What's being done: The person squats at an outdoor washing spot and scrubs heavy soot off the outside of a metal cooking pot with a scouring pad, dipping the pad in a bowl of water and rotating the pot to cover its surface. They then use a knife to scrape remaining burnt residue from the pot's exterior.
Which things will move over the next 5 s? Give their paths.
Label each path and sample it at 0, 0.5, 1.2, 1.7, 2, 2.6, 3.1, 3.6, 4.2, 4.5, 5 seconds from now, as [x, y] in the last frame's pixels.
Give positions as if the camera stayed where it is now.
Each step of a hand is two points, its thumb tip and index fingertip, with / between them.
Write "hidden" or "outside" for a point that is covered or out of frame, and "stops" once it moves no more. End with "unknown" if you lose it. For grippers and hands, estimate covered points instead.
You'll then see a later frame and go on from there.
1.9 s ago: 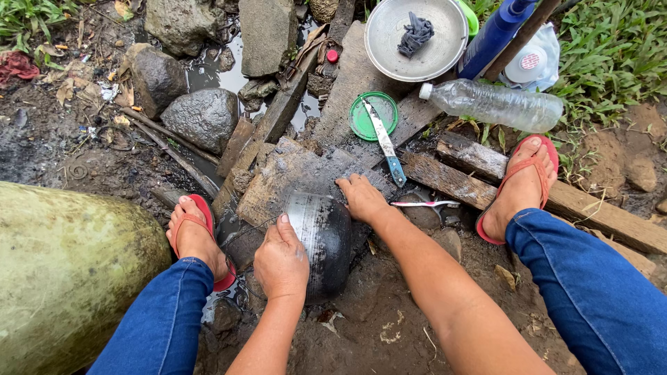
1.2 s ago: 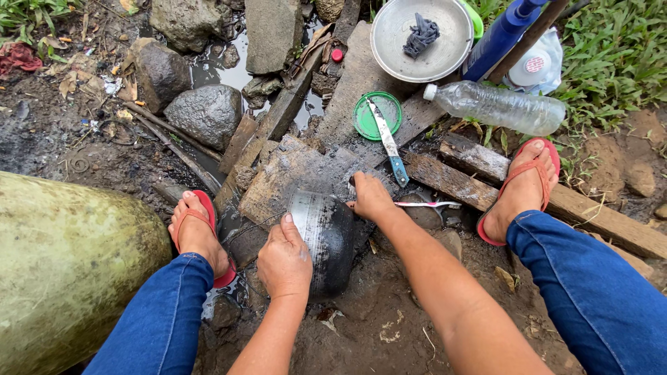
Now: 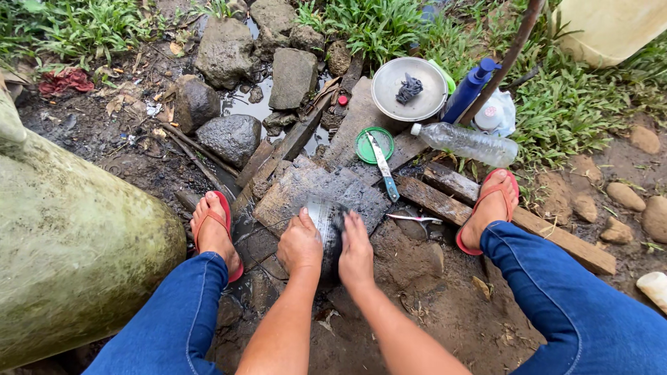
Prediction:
sooty metal cooking pot: [328, 240] [324, 233] [328, 241] [331, 240] [329, 238] [330, 238] [329, 240] [328, 239] [325, 241] [322, 258] [323, 273]
small dark scouring pad: [343, 217] [351, 214] [347, 217] [350, 216] [354, 218] [350, 221] [347, 208] [350, 209] [336, 220] [342, 226] [349, 261]
left hand: [302, 209]/[303, 225] [303, 210]/[303, 225] [302, 209]/[303, 226] [304, 208]/[303, 223] [304, 209]/[304, 225] [303, 207]/[304, 222] [303, 209]/[304, 224] [303, 210]/[304, 226] [301, 217]/[301, 229] [298, 248]/[299, 253] [300, 239]/[303, 253]
right hand: [346, 236]/[347, 217] [341, 235]/[355, 213] [347, 232]/[345, 207] [348, 225]/[357, 208] [350, 227]/[355, 210] [345, 236]/[352, 210] [349, 212]/[355, 201] [352, 216]/[353, 202] [346, 232]/[341, 217] [350, 231]/[344, 218] [358, 264]/[350, 250]

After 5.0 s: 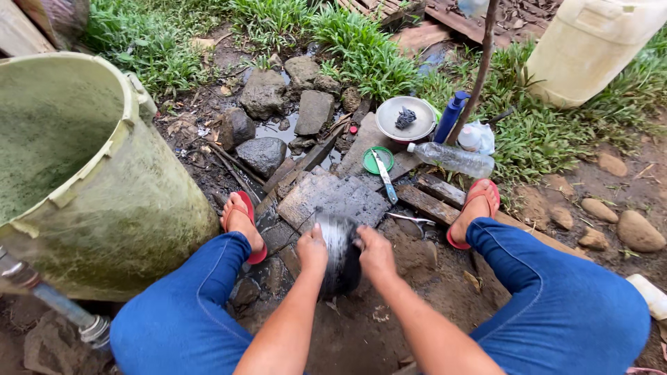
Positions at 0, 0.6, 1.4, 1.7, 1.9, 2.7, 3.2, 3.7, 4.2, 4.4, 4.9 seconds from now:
sooty metal cooking pot: [336, 255] [357, 196] [331, 171] [323, 179] [314, 189] [317, 190] [316, 188] [315, 190] [316, 185] stops
small dark scouring pad: [356, 236] [388, 168] [353, 134] [335, 143] [322, 153] [329, 161] [326, 169] [329, 175] [326, 176] [324, 157] [320, 164]
left hand: [318, 224]/[319, 239] [323, 165]/[328, 185] [298, 139]/[302, 158] [295, 153]/[299, 169] [291, 165]/[295, 184] [289, 166]/[291, 183] [289, 162]/[293, 180] [291, 163]/[292, 179] [289, 160]/[292, 176] stops
right hand: [364, 240]/[358, 227] [391, 180]/[394, 163] [355, 142]/[353, 123] [338, 149]/[331, 144] [327, 160]/[322, 154] [339, 172]/[327, 159] [333, 176]/[326, 164] [342, 184]/[332, 171] [337, 182]/[328, 173] [327, 160]/[323, 152] [330, 167]/[321, 158]

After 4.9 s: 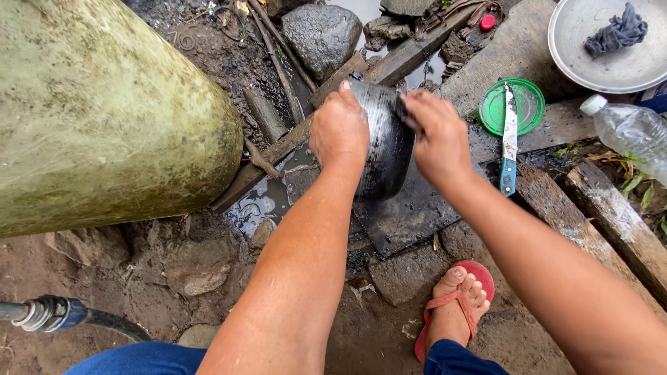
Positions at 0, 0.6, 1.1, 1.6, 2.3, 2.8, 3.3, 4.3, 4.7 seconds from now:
sooty metal cooking pot: [378, 141] [385, 145] [382, 159] [375, 187] [396, 146] [403, 146] [404, 147] [396, 148] [395, 148]
small dark scouring pad: [400, 107] [413, 95] [415, 106] [413, 132] [437, 95] [449, 100] [457, 103] [492, 166] [492, 166]
knife with blue handle: [510, 139] [510, 139] [510, 139] [510, 139] [510, 139] [510, 139] [510, 139] [508, 136] [496, 151]
left hand: [344, 82]/[348, 106] [351, 88]/[354, 113] [349, 122]/[351, 142] [390, 124]/[368, 132] [376, 91]/[355, 89] [382, 93]/[361, 91] [383, 96]/[362, 92] [377, 102]/[355, 97] [374, 96]/[352, 94]
right hand: [416, 116]/[405, 96] [423, 103]/[403, 80] [416, 117]/[411, 97] [412, 134]/[412, 118] [434, 106]/[427, 81] [444, 108]/[434, 82] [463, 123]/[445, 89] [477, 169]/[486, 140] [491, 169]/[515, 143]

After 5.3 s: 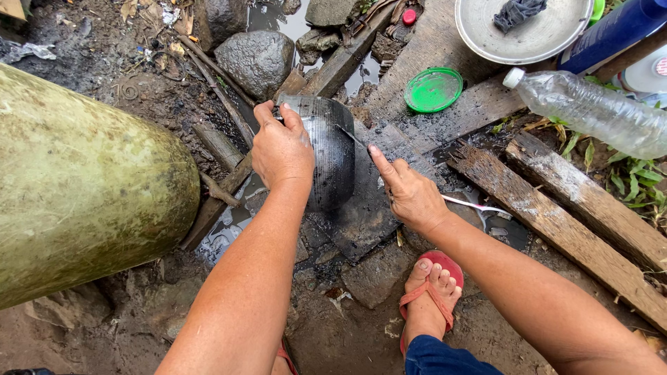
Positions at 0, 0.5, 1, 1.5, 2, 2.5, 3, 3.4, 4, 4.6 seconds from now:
knife with blue handle: [367, 148] [363, 148] [384, 142] [362, 143] [377, 142] [375, 148] [375, 142] [374, 145] [377, 153] [386, 149]
right hand: [390, 186]/[374, 148] [390, 183]/[371, 146] [407, 175]/[386, 134] [378, 173]/[372, 146] [389, 169]/[387, 142] [380, 169]/[374, 142] [378, 166]/[372, 140] [376, 164]/[372, 141] [378, 163]/[374, 143] [376, 151]/[370, 132]

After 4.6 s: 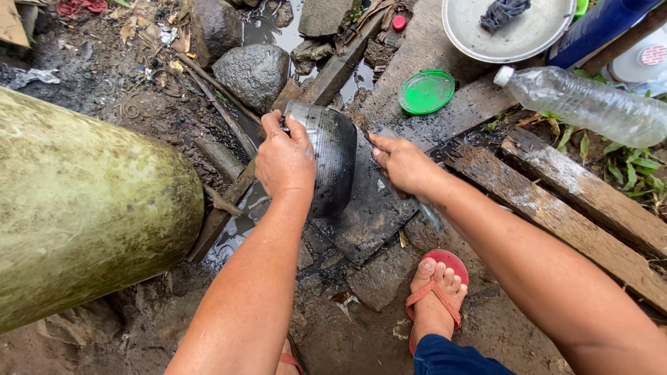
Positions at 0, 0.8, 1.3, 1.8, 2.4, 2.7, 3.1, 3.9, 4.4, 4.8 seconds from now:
knife with blue handle: [380, 154] [375, 186] [378, 190] [376, 190] [366, 191] [377, 196] [362, 186] [363, 179] [431, 119] [472, 127]
round green plastic lid: [426, 92] [426, 92] [426, 92] [426, 92] [426, 92] [426, 92] [426, 92] [426, 92] [424, 97] [465, 113]
left hand: [287, 118]/[273, 116] [277, 110]/[264, 113] stops
right hand: [371, 156]/[364, 138] [363, 175]/[359, 153] [363, 172]/[361, 150] [364, 180]/[360, 152] [359, 196]/[358, 166] [366, 179]/[367, 155] [356, 193]/[352, 166] [359, 170]/[356, 143] [426, 126]/[426, 99] [473, 144]/[476, 118]

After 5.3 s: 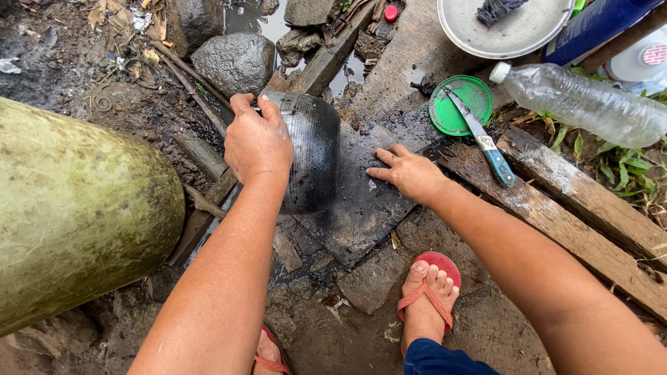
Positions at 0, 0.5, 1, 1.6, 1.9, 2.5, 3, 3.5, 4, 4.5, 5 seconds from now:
sooty metal cooking pot: [303, 152] [305, 150] [304, 153] [304, 154] [310, 155] [309, 153] [307, 153] [306, 155] [316, 173] [309, 196] [322, 197]
small dark scouring pad: [384, 161] [379, 163] [330, 124] [326, 142] [336, 109] [329, 117] [333, 109] [331, 109] [336, 117] [336, 138] [349, 150]
left hand: [262, 99]/[250, 103] [266, 100]/[247, 100] [268, 105]/[252, 105] [267, 103]/[251, 103] [274, 106]/[256, 106] [276, 106]/[258, 103] [272, 107]/[253, 105] [271, 109]/[253, 106] [294, 162]/[267, 150] [275, 145]/[258, 141] [290, 141]/[251, 105]
right hand: [398, 176]/[367, 169] [383, 182]/[370, 170] [331, 141]/[331, 124] [329, 167]/[326, 152] [335, 112]/[336, 100] [334, 132]/[330, 119] [337, 116]/[336, 111] [331, 116]/[333, 105] [334, 119]/[336, 111] [330, 144]/[333, 132] [338, 155]/[342, 143]

